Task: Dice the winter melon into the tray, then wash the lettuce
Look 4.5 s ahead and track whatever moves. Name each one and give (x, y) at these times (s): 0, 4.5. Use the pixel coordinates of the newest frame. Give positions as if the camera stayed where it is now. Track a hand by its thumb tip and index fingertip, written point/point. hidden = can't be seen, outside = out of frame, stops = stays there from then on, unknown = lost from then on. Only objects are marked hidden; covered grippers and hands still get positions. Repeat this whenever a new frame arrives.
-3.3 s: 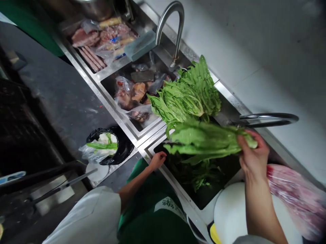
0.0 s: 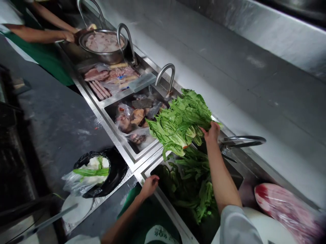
left hand: (159, 181)/(160, 180) (169, 181)/(170, 183)

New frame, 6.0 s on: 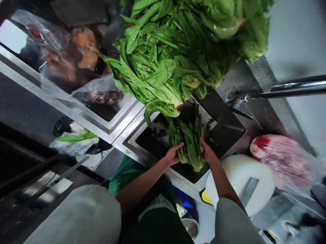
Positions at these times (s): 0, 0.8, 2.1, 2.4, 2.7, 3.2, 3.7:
leafy lettuce head with brown stem: (193, 136) (203, 147) outside outside outside stops
green lettuce head with pale stem: (182, 141) (185, 171) (128, 61) (96, 101) (104, 112) outside outside
left hand: (185, 143)/(185, 143) (196, 182)/(196, 177) (102, 48)/(163, 62) (33, 109)/(143, 101) (82, 132)/(148, 126) (12, 176)/(65, 145) outside
right hand: (198, 137)/(193, 141) (207, 175)/(201, 169) (210, 2)/outside outside (168, 123)/(165, 125) (45, 213)/(68, 180) unknown

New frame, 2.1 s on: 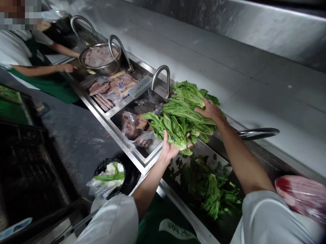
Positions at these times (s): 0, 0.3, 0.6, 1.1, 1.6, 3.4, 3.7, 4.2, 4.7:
green lettuce head with pale stem: (171, 130) (164, 142) (164, 146) (124, 156) (52, 216) outside (66, 207) (180, 115) (199, 96)
long torn lettuce leaves: hidden hidden hidden hidden (176, 147) (113, 169) (112, 179) stops
left hand: (165, 128)/(182, 129) (154, 143)/(176, 142) (160, 151)/(177, 153) (135, 166)/(146, 160) (62, 205)/(79, 186) outside (77, 215)/(85, 209) (149, 187)/(154, 175) (137, 203)/(139, 197)
right hand: (196, 109)/(202, 100) (205, 107)/(209, 102) (185, 149)/(184, 153) (145, 180)/(150, 171) (86, 217)/(106, 206) (60, 212)/(65, 206) (69, 232)/(83, 216) (186, 132)/(202, 120) (211, 112)/(212, 112)

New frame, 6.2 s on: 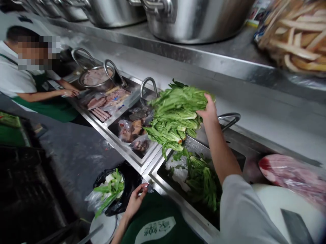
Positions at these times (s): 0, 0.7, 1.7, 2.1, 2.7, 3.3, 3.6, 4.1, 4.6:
lettuce head with thick pale base: hidden hidden (196, 170) (184, 165) (188, 164) (184, 159) (184, 163) (169, 142) (180, 108)
small torn lettuce scraps: hidden hidden hidden hidden hidden hidden hidden (271, 174) (246, 179)
left hand: (148, 188)/(148, 185) (150, 193)/(149, 190) (190, 186)/(187, 167) (194, 170)/(189, 157) (188, 161)/(184, 154) (189, 161)/(187, 150) (193, 161)/(189, 149) (184, 150)/(185, 141) (191, 117)/(197, 105)

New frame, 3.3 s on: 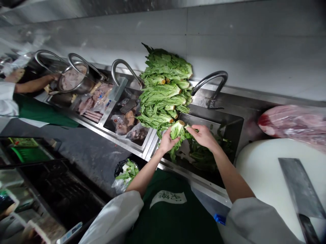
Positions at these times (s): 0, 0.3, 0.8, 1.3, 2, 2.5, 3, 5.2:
lettuce head with thick pale base: (176, 137) (176, 140) (155, 125) (162, 86) stops
small torn lettuce scraps: hidden hidden (224, 134) (209, 144) (138, 169) (112, 182) hidden (129, 171)
left hand: (180, 137)/(176, 128) (183, 136)/(178, 126) (167, 128)/(168, 119) (174, 92)/(178, 75) (128, 166)/(134, 162) (96, 192)/(99, 192) unknown
right hand: (187, 126)/(197, 134) (183, 129)/(186, 132) (219, 133)/(225, 141) (208, 144)/(209, 150) (131, 170)/(126, 168) (132, 187)/(132, 183) unknown

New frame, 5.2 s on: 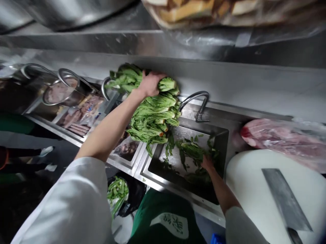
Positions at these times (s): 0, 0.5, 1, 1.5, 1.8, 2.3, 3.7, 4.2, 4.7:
loose-leaved green lettuce head: (140, 81) (152, 95) (152, 95) (152, 95) (152, 95) (152, 95) hidden hidden hidden
slender green lettuce head: (194, 150) (187, 150) (177, 154) (175, 159) (179, 160) (179, 153) (147, 79) (153, 89) (153, 89)
small loose lettuce leaf: hidden hidden hidden hidden hidden hidden (200, 167) (184, 162) (148, 181)
left hand: (164, 92)/(166, 80) (164, 110)/(165, 98) (158, 181)/(159, 175) (182, 148)/(193, 152) (189, 155)/(192, 153) (182, 153)/(181, 146) (162, 69)/(147, 71) (185, 142)/(184, 137) (144, 183)/(145, 190)

